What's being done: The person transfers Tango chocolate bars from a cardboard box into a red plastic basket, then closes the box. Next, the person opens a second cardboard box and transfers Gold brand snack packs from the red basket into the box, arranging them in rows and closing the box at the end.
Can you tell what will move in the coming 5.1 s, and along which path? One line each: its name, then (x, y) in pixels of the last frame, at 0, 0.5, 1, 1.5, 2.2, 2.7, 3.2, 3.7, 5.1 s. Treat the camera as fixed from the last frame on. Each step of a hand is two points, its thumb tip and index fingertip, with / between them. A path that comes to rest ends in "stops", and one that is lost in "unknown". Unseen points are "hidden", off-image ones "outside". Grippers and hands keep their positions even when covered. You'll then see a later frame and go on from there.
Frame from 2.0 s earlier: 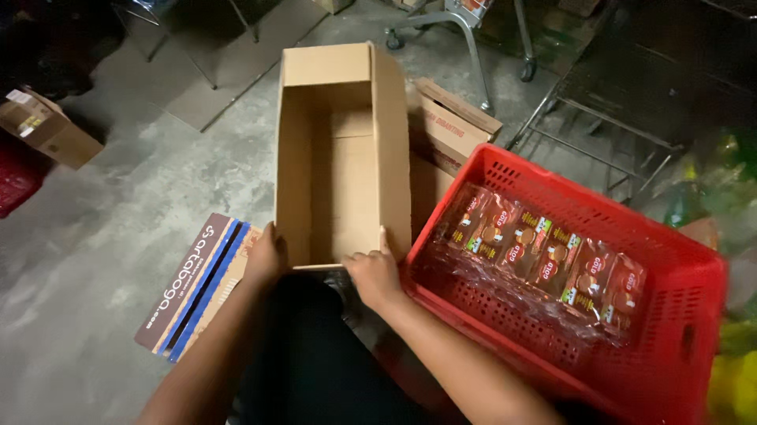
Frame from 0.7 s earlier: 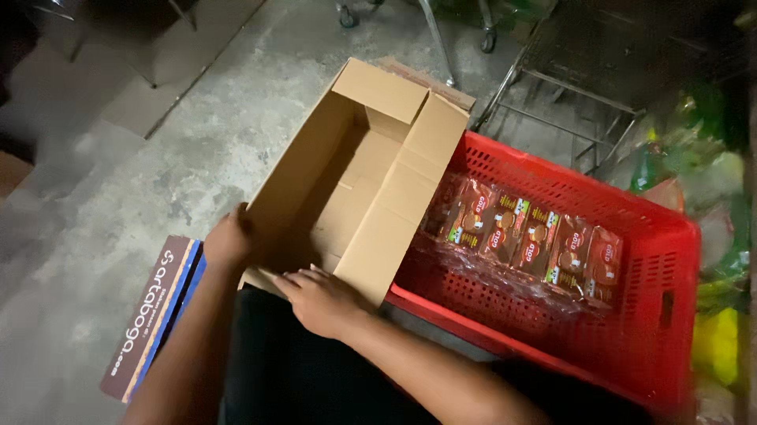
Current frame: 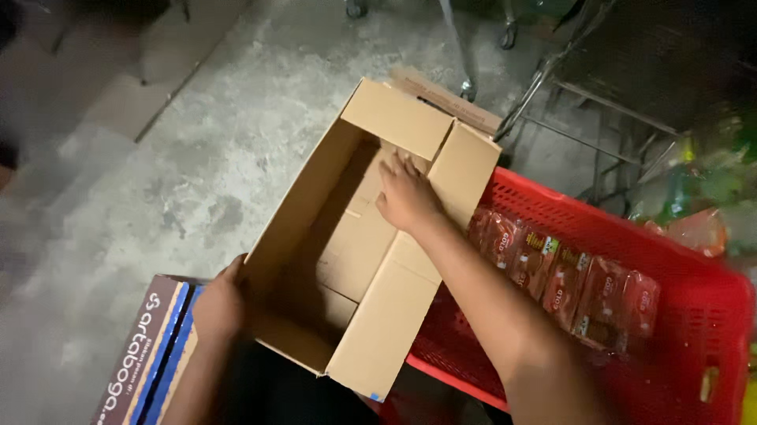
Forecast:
plain open cardboard box: (361, 236) (361, 228) (357, 231) (341, 227) (356, 229) (350, 217) stops
left hand: (241, 295)/(248, 265) (235, 305)/(247, 272) (230, 305)/(244, 272) (222, 309)/(230, 270) (242, 292)/(249, 262) (281, 293)/(268, 261) (465, 372)/(463, 356) (473, 380)/(449, 375) (478, 374)/(460, 388)
right hand: (382, 202)/(380, 172) (429, 146)/(446, 104) (426, 149)/(442, 117) (393, 205)/(432, 168) (415, 214)/(446, 184) (431, 260)/(434, 230) (530, 388)/(522, 380) (538, 392)/(527, 387) (617, 342)/(597, 348)

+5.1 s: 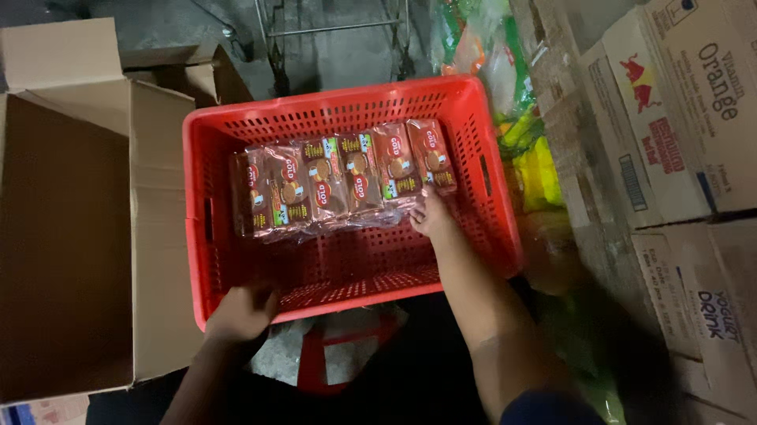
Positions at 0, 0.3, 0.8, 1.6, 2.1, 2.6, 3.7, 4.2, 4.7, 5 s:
wrapped Gold snack pack: (416, 161) (419, 165) (419, 165) (422, 168) (437, 199) (373, 223) (39, 306) (73, 314) (121, 300) (149, 279)
left hand: (278, 296)/(271, 316) (280, 291)/(270, 319) (280, 288)/(267, 317) (280, 286)/(266, 314) (281, 293)/(273, 310) (212, 313)/(221, 307) (42, 388)/(64, 405) (16, 379)/outside (23, 378)/outside (7, 387)/outside
right hand: (425, 186)/(421, 199) (437, 183)/(435, 195) (449, 172)/(434, 189) (430, 179)/(427, 192) (445, 201)/(440, 213) (396, 226)/(398, 263) (13, 314)/(67, 300) (93, 309)/(110, 256) (58, 316)/(63, 300) (98, 303)/(112, 282)

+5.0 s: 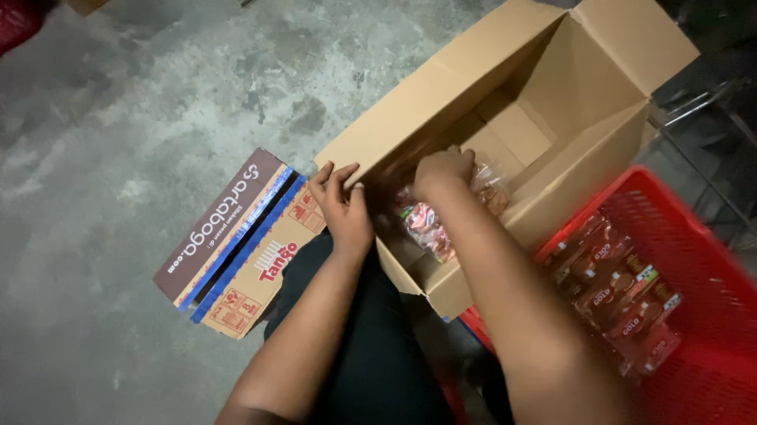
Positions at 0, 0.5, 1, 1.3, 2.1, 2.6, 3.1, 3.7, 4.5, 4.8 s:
wrapped Gold snack pack: (452, 209) (444, 204) (436, 185) (409, 211) (413, 212) (415, 208) (421, 212) stops
wrapped Gold snack pack: (632, 300) (632, 300) (632, 300) (632, 300) (632, 300) (632, 300) (632, 300) (632, 300) (626, 319) (633, 323)
left hand: (356, 192)/(357, 174) (355, 192)/(354, 180) (345, 189)/(353, 180) (342, 187)/(354, 177) (342, 190)/(352, 177) (338, 189)/(349, 178) (478, 292)/(485, 292) (541, 345)/(509, 337) (536, 342)/(504, 339) (529, 336)/(498, 337)
right hand: (422, 191)/(432, 182) (440, 189)/(438, 187) (464, 201)/(469, 203) (437, 222)/(441, 225) (404, 235)/(377, 202) (403, 240)/(390, 223) (639, 410)/(635, 400) (630, 363)/(625, 357) (633, 355)/(651, 355) (610, 331)/(653, 332)

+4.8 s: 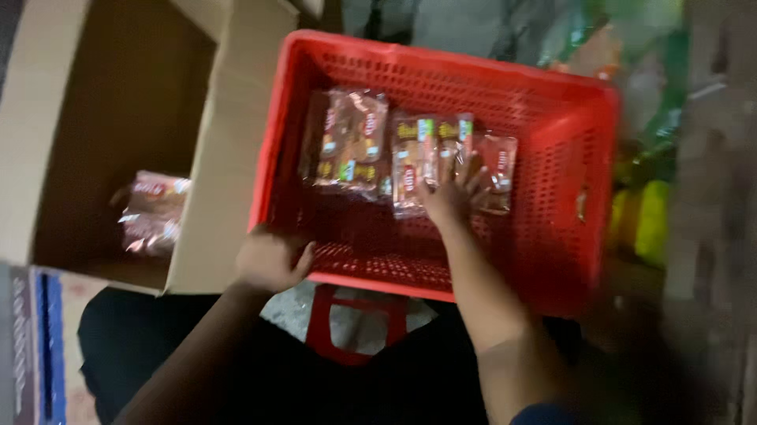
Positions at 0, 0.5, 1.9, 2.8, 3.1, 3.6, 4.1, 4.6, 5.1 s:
wrapped Gold snack pack: (432, 163) (430, 160) (434, 179) (449, 209) (408, 191) (163, 149) (60, 110) (128, 132) (145, 122)
left hand: (311, 251)/(285, 272) (311, 251)/(288, 267) (311, 253)/(287, 271) (306, 256)/(299, 261) (164, 252)/(166, 258) (38, 253)/(7, 240) (50, 249)/(34, 237) (38, 250)/(26, 239) (43, 247)/(27, 238)
right hand: (419, 184)/(455, 157) (439, 173)/(439, 167) (443, 203)/(429, 173) (469, 192)/(481, 196) (443, 169)/(447, 177) (164, 87)/(157, 102) (33, 69)/(60, 84) (111, 113)/(125, 111) (126, 114)/(138, 114)

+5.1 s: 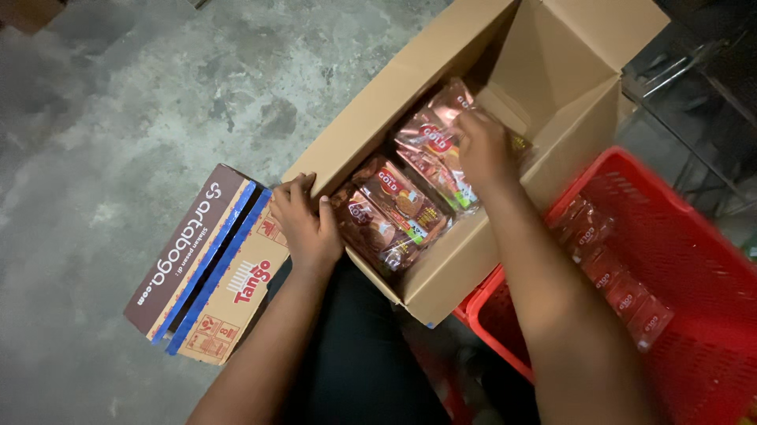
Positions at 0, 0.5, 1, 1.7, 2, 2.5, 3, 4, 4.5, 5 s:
wrapped Gold snack pack: (452, 144) (441, 157) (449, 157) stops
wrapped Gold snack pack: (580, 230) (580, 230) (580, 230) (580, 230) (580, 230) (580, 230) (577, 244) (583, 267) (593, 277) (645, 304)
left hand: (326, 204)/(315, 186) (327, 205)/(317, 186) (327, 206)/(317, 187) (323, 206)/(315, 185) (337, 232)/(333, 215) (502, 308)/(500, 292) (510, 301)/(498, 309) (506, 304)/(495, 309) (496, 299)/(486, 303) (506, 301)/(496, 303)
right hand: (451, 132)/(458, 138) (442, 166)/(437, 168) (410, 175)/(437, 133) (443, 219)/(431, 209) (546, 349)/(533, 341) (597, 369)/(589, 355) (572, 284)/(574, 264) (587, 284)/(603, 272) (592, 285)/(606, 268) (656, 311)/(664, 303)

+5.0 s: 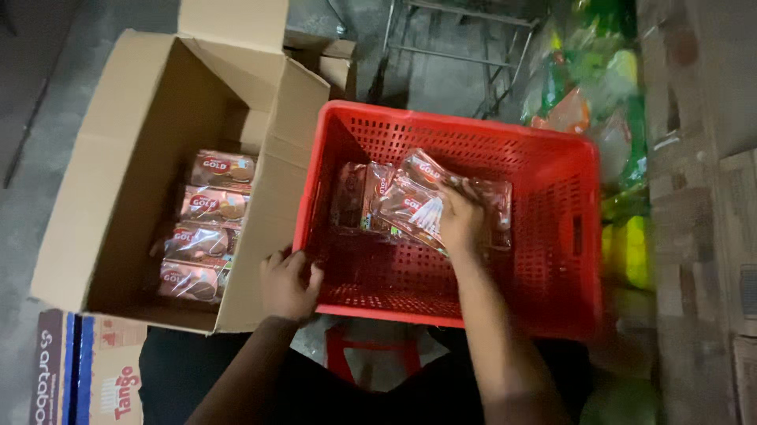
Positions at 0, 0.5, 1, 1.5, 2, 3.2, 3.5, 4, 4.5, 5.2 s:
wrapped Gold snack pack: (426, 201) (352, 199) (160, 72) (185, 68) (216, 93) (237, 115) stops
left hand: (314, 269)/(307, 277) (150, 310)/(108, 299) (145, 318)/(90, 301) (146, 317)/(92, 299) (144, 318)/(90, 300) (144, 318)/(88, 299) (146, 316)/(93, 299) (144, 315)/(92, 301) (159, 304)/(145, 291) (364, 284)/(343, 301)
right hand: (442, 199)/(439, 191) (385, 171)/(372, 158) (187, 33)/(168, 15) (198, 54)/(178, 40) (231, 88)/(208, 64) (226, 160)/(222, 126) (234, 162)/(222, 126) (255, 206)/(239, 204) (437, 298)/(427, 296) (497, 238)/(495, 241)

